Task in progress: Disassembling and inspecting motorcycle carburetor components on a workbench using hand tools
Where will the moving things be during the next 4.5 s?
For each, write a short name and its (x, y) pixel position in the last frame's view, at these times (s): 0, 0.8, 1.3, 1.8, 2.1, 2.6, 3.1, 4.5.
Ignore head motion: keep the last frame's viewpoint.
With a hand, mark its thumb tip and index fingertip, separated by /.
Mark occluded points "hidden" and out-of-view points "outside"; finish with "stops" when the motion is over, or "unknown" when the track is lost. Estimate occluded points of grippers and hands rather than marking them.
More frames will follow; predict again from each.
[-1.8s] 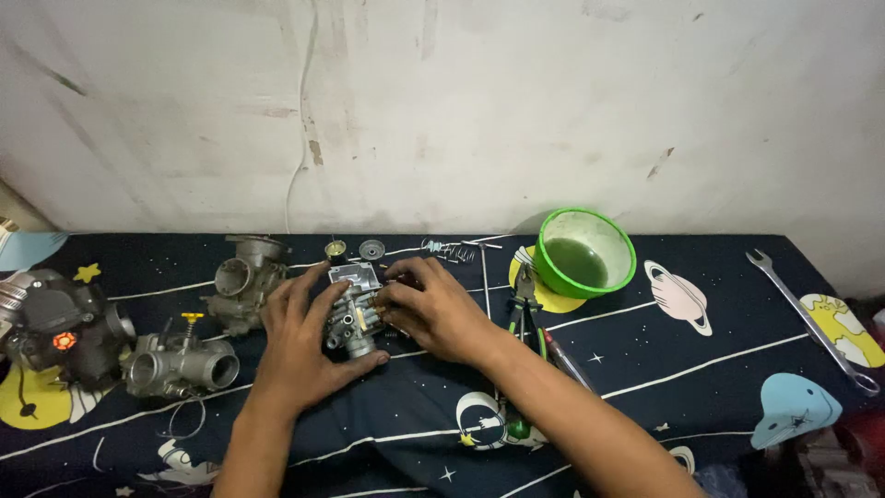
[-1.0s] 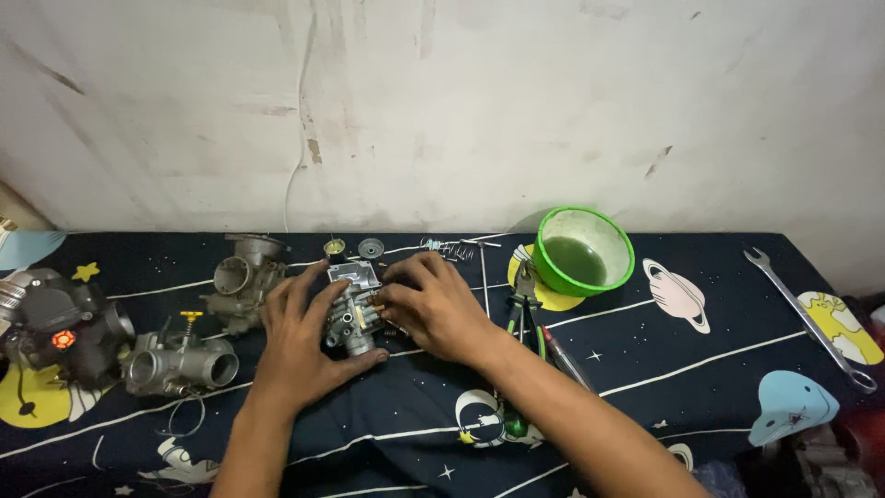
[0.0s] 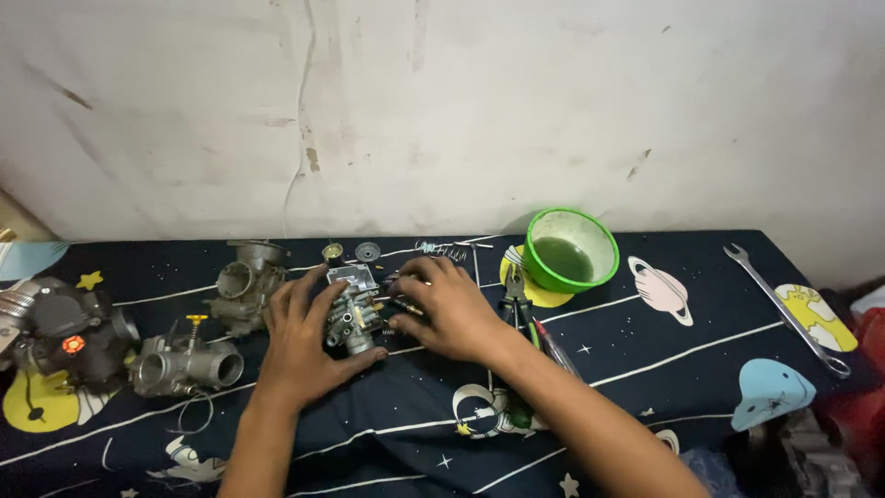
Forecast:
green and black handled pliers: (517, 304) (517, 304) (517, 304) (512, 308) (517, 306) (513, 302) (489, 278) (448, 294)
left hand: (380, 356)/(347, 283) (387, 366)/(354, 283) (449, 347)/(434, 290) (503, 347)/(481, 330) (507, 337)/(487, 326) (501, 327)/(481, 316) (477, 311)/(461, 301) (399, 357)/(361, 284)
right hand: (397, 322)/(398, 293) (463, 330)/(486, 294) (484, 334)/(509, 294) (516, 326)/(525, 304) (520, 328)/(535, 307) (520, 319)/(530, 300) (485, 298)/(495, 289) (488, 328)/(465, 301)

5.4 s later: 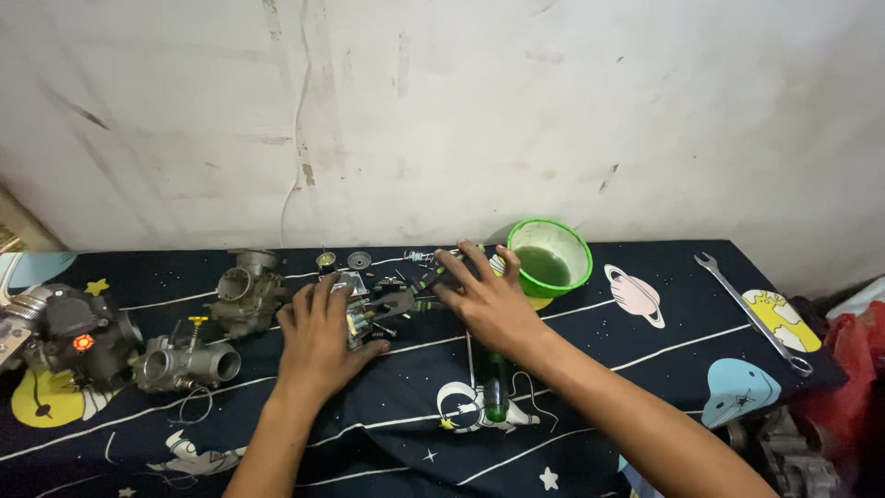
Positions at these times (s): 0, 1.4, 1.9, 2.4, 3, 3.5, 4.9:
right hand: (463, 296)/(443, 294) (452, 318)/(440, 297) (471, 334)/(452, 298) (462, 333)/(449, 300) (460, 321)/(455, 302) (455, 316)/(442, 293) (453, 316)/(451, 296)

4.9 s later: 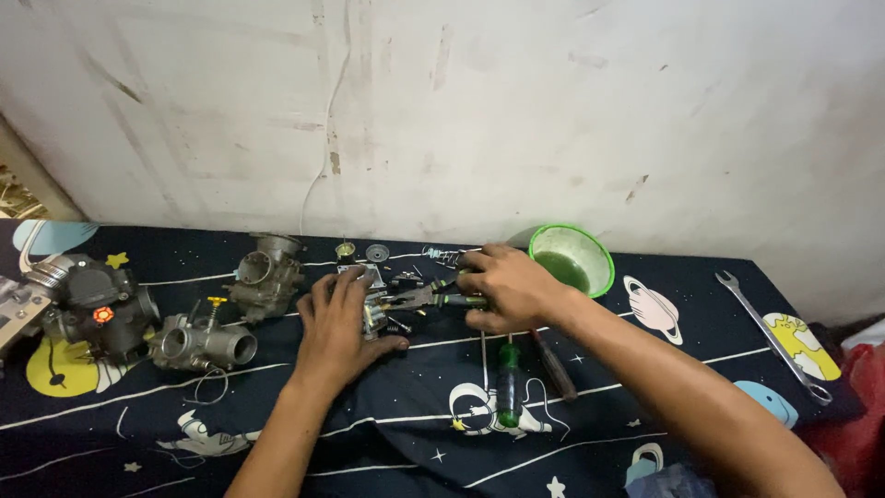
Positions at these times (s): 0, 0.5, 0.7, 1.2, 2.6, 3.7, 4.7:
green and black handled pliers: (437, 295) (437, 294) (438, 293) (437, 294) (485, 305) (515, 303) (578, 348)
right hand: (472, 315)/(471, 295) (472, 316)/(470, 295) (471, 315)/(472, 296) (474, 315)/(472, 298) (487, 334)/(499, 319) (507, 333)/(526, 327) (573, 383)/(585, 366)

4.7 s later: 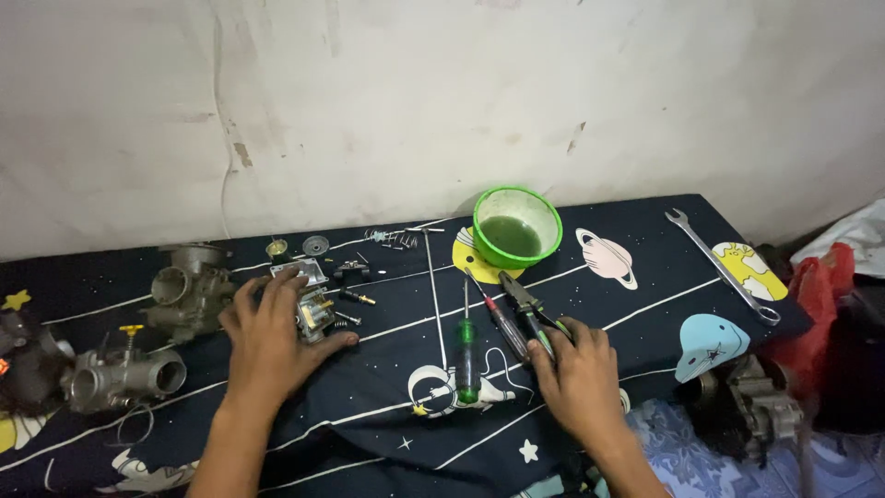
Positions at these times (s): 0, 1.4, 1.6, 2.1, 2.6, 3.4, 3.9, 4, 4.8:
left hand: (352, 344)/(304, 279) (545, 342)/(534, 320) (542, 341)/(534, 319) (470, 327)/(464, 300) (361, 319)/(352, 289) (345, 349)/(313, 280) (345, 344)/(295, 279) (346, 344)/(295, 282) (335, 333)/(297, 288)
right hand: (532, 347)/(543, 328) (541, 355)/(553, 331) (540, 353)/(553, 333) (506, 340)/(509, 317) (424, 320)/(426, 299) (377, 315)/(373, 294) (358, 329)/(359, 313) (357, 329)/(364, 313) (358, 327)/(369, 315)

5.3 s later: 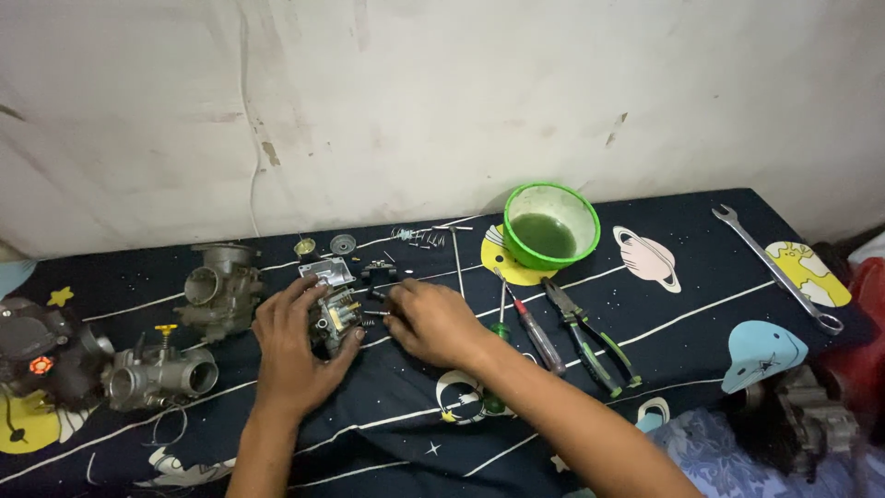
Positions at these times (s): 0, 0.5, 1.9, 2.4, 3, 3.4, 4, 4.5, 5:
small silver carburetor body: (335, 317) (335, 315) (335, 318) (334, 319) (334, 319) (335, 320) (306, 324) stops
tiny brass jet: hidden hidden hidden hidden hidden hidden (412, 271) (501, 236) (541, 224)
left hand: (358, 335)/(326, 290) (358, 334)/(325, 291) (361, 340)/(318, 289) (360, 340)/(318, 290) (359, 341)/(320, 292) (360, 343)/(320, 292) (407, 282)/(403, 262) (490, 246)/(493, 234) (533, 237)/(528, 226)
right hand: (387, 321)/(392, 303) (388, 325)/(393, 305) (350, 262)/(357, 254) (351, 258)/(358, 255) (348, 260)/(356, 258) (356, 266)/(366, 257) (416, 267)/(417, 255) (510, 240)/(516, 231) (548, 231)/(553, 225)

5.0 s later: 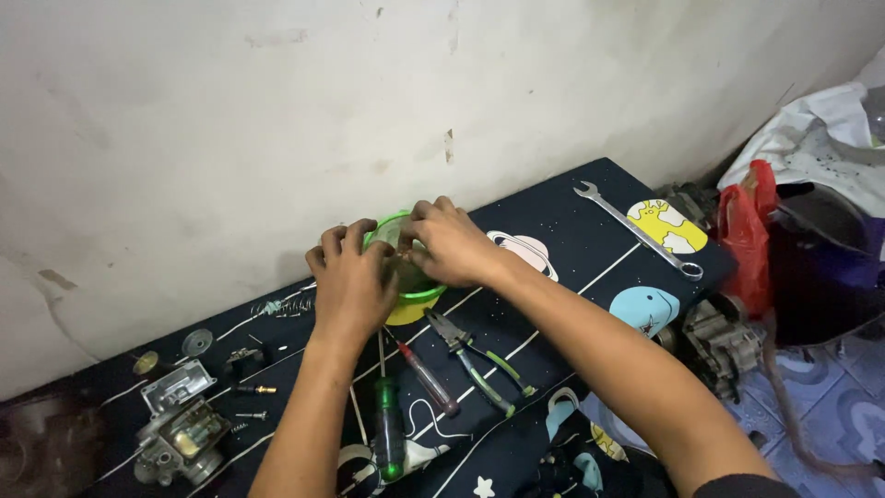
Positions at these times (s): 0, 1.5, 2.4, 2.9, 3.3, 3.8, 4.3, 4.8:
tiny brass jet: (401, 253) (392, 252) (380, 266) (336, 294) (288, 326) (240, 359) (204, 384) (193, 405)
left hand: (393, 270)/(386, 261) (383, 274)/(373, 254) (374, 279)/(366, 261) (333, 306)/(332, 294) (289, 340)/(286, 324) (241, 370)/(235, 355) (206, 398)/(203, 386) (189, 418)/(186, 405)
right hand: (409, 258)/(414, 250) (400, 254)/(407, 249) (385, 267)/(396, 260) (341, 296)/(352, 290) (299, 328)/(298, 317) (254, 363)/(253, 352) (218, 387)/(213, 369) (202, 403)/(201, 390)

